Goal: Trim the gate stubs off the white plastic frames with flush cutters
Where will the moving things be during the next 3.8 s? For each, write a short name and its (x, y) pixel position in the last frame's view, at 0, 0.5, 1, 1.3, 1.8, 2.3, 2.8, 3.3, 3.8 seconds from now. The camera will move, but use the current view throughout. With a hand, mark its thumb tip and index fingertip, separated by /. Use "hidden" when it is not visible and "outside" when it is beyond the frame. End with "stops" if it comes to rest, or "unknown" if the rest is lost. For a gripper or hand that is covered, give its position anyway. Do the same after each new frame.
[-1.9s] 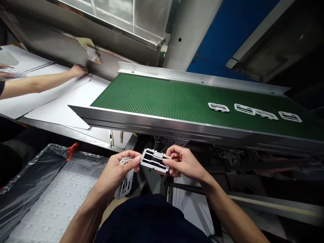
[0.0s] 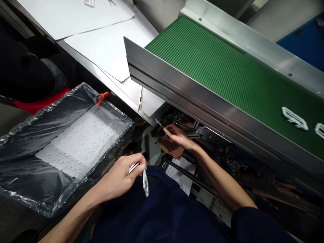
white plastic frame: (145, 183) (159, 189) (163, 196) (165, 197) (166, 198) (168, 188) (161, 183) (158, 185) (159, 188)
stack of white plastic frames: (134, 167) (150, 171) (153, 177) (157, 179) (159, 179) (160, 180) (157, 185) (154, 187) (155, 189)
flush cutters with beige handles: (165, 130) (180, 176) (185, 182) (187, 185) (188, 185) (197, 166) (183, 156) (185, 175) (186, 177)
left hand: (146, 163)/(142, 172) (161, 169)/(155, 178) (165, 176)/(159, 183) (168, 177)/(162, 184) (171, 178)/(165, 183) (174, 187)/(172, 173) (168, 164)/(171, 169) (162, 159)/(169, 167) (166, 165)/(170, 173)
right hand: (168, 135)/(164, 131) (191, 188)/(181, 170) (198, 193)/(188, 177) (201, 195)/(192, 181) (198, 188)/(200, 186) (198, 173)/(198, 171) (182, 167)/(182, 158) (186, 187)/(186, 169) (188, 188)/(188, 172)

